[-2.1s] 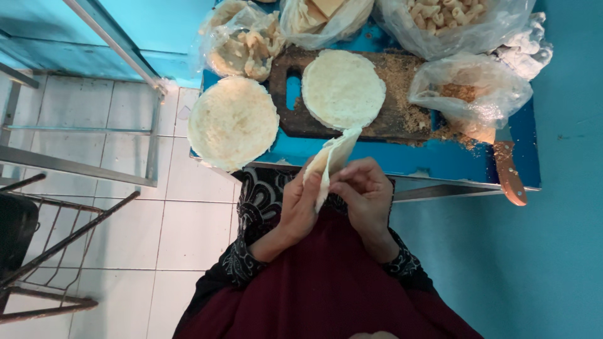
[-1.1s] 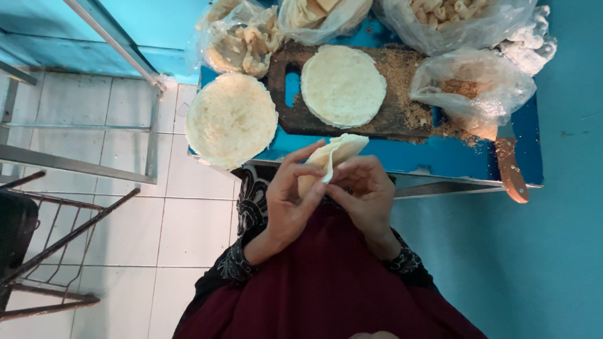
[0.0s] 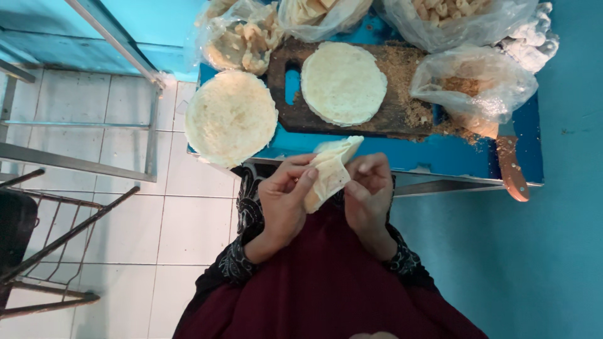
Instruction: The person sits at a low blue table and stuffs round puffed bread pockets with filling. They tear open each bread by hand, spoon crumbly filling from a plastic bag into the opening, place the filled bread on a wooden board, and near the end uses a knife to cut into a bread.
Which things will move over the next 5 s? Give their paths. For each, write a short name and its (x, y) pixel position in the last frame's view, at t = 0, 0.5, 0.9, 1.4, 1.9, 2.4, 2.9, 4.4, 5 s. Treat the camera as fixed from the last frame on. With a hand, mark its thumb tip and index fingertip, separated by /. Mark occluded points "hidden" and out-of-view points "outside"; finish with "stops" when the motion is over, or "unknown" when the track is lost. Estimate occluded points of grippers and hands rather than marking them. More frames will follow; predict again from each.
bunch of thin round pastry wrappers: (329, 171) (331, 166) (316, 166) (312, 171) (249, 157) (226, 160) (244, 157) (310, 155) (315, 168)
thin round pastry wrapper: hidden hidden hidden (348, 173) (412, 168) (337, 80) (331, 81) (342, 86) (342, 86)
left hand: (316, 173)/(318, 169) (339, 190)/(318, 166) (300, 170)/(306, 160) (319, 174)/(317, 159) (202, 166)/(219, 140) (183, 168)/(199, 142) (203, 162)/(222, 138) (307, 171)/(307, 148) (306, 177)/(305, 157)
right hand: (349, 182)/(362, 169) (344, 173)/(354, 169) (351, 178)/(366, 164) (341, 175)/(345, 153) (440, 168)/(433, 142) (357, 89)/(351, 82) (336, 111)/(335, 101) (338, 164)/(330, 164) (339, 164)/(339, 155)

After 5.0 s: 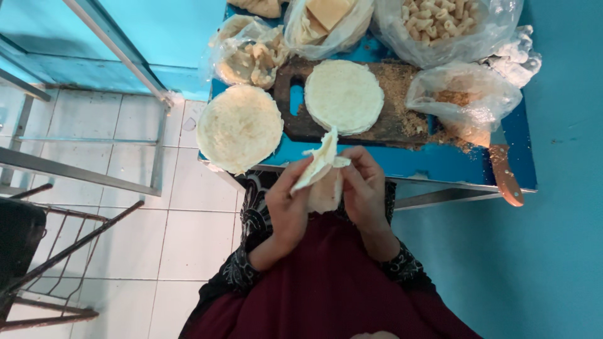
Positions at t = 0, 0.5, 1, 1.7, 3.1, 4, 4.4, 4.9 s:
bunch of thin round pastry wrappers: (320, 171) (308, 168) (276, 158) (218, 156) (318, 152) (327, 153) (330, 163) (325, 169)
thin round pastry wrapper: hidden (344, 168) (356, 165) (333, 88) (343, 95) stops
left hand: (313, 180)/(311, 161) (309, 175)/(305, 164) (246, 162)/(238, 145) (194, 164)/(187, 146) (308, 174)/(319, 160) (320, 176)/(321, 157) (324, 184)/(328, 167) (315, 179)/(315, 171)
right hand: (343, 167)/(343, 159) (356, 165)/(351, 153) (387, 149)/(370, 139) (342, 114)/(330, 96) (321, 186)/(329, 174) (344, 170)/(338, 168) (331, 183)/(341, 169) (339, 166)/(342, 159)

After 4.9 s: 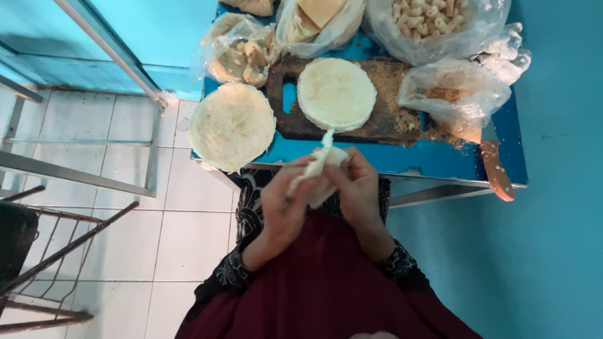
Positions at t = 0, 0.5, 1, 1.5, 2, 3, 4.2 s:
bunch of thin round pastry wrappers: (318, 168) (204, 150) (210, 151) (259, 145) (303, 154) (316, 157) (320, 156)
thin round pastry wrapper: hidden (401, 120) (326, 84) (330, 92) stops
left hand: (307, 178)/(306, 170) (175, 162)/(170, 143) (183, 159)/(181, 141) (228, 159)/(247, 139) (299, 179)/(286, 142) (298, 174)/(302, 168) (307, 176)/(310, 167)
right hand: (331, 164)/(335, 158) (432, 104)/(414, 93) (336, 109)/(326, 100) (315, 152)/(320, 128) (323, 171)/(318, 165) (308, 183)/(313, 176) (326, 175)/(324, 172)

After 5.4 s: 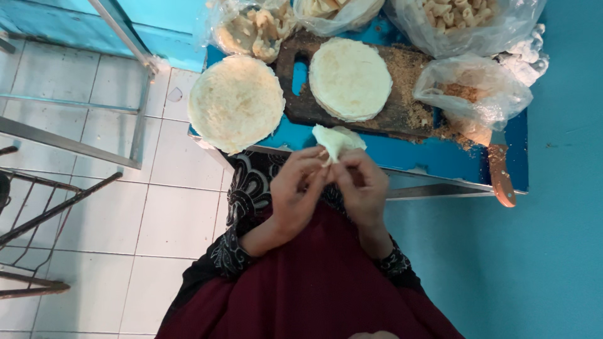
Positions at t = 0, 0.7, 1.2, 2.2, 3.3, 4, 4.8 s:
bunch of thin round pastry wrappers: (336, 143) (340, 168) (336, 165) (345, 161) (349, 162) (343, 170) (345, 167)
left hand: (322, 168)/(318, 163) (329, 172)/(322, 157) (339, 175)/(334, 167) (337, 175)/(327, 168) (338, 185)/(340, 180) (336, 179)/(338, 176) (336, 179)/(339, 176)
right hand: (339, 168)/(342, 166) (358, 163)/(358, 155) (343, 180)/(360, 163) (336, 185)/(344, 178) (343, 186)/(348, 177) (348, 174)/(355, 171) (343, 184)/(349, 174)

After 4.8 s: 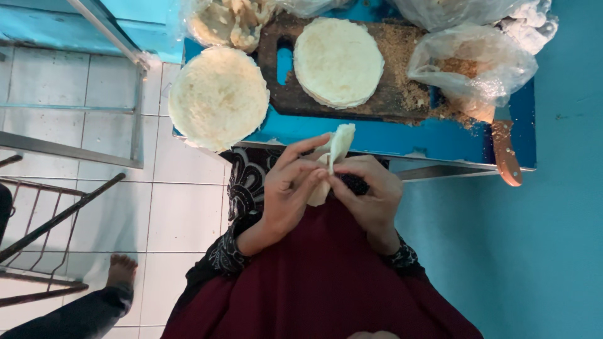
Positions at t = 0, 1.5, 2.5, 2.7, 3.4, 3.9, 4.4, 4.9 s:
bunch of thin round pastry wrappers: (334, 158) (327, 166) (327, 166) (327, 173) (340, 166) (315, 175) (271, 163) (207, 161)
thin round pastry wrapper: hidden hidden hidden hidden hidden (344, 173) (370, 170) (403, 18)
left hand: (325, 172)/(328, 168) (321, 173)/(315, 169) (325, 183)/(315, 152) (313, 165)/(318, 158) (330, 178)/(321, 173) (305, 166)/(294, 169) (231, 159)/(220, 154) (183, 155)/(177, 155)
right hand: (333, 176)/(338, 166) (343, 169)/(347, 168) (340, 179)/(346, 178) (348, 172)/(354, 172) (344, 170)/(352, 160) (355, 162)/(356, 161) (403, 169)/(398, 148) (403, 39)/(397, 30)

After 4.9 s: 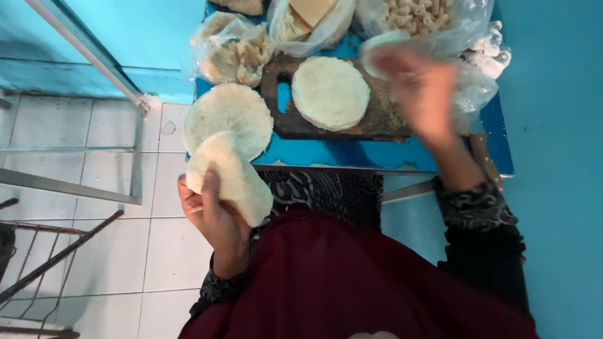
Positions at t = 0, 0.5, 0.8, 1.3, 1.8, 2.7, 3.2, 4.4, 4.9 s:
bunch of thin round pastry wrappers: (229, 177) (239, 174) (275, 166) (318, 166) (319, 169) (299, 176) (208, 168) (301, 161) (332, 187)
thin round pastry wrapper: (384, 53) (328, 87) (331, 91) (331, 91) (331, 91) (331, 91) (331, 91) hidden hidden
thin round pastry wrapper: hidden hidden hidden hidden hidden (346, 181) (453, 79) (330, 93) (330, 93)
left hand: (209, 173)/(204, 173) (218, 169)/(215, 155) (255, 165)/(259, 153) (293, 185)/(320, 157) (320, 178)/(313, 156) (272, 176)/(273, 176) (188, 182)/(194, 180) (298, 184)/(303, 172) (310, 195)/(310, 176)
right hand: (387, 68)/(382, 62) (325, 117)/(322, 103) (306, 188)/(316, 162) (320, 182)/(327, 166) (327, 180)/(324, 168) (356, 173)/(346, 160) (453, 78)/(452, 67) (320, 187)/(324, 158) (350, 179)/(341, 172)

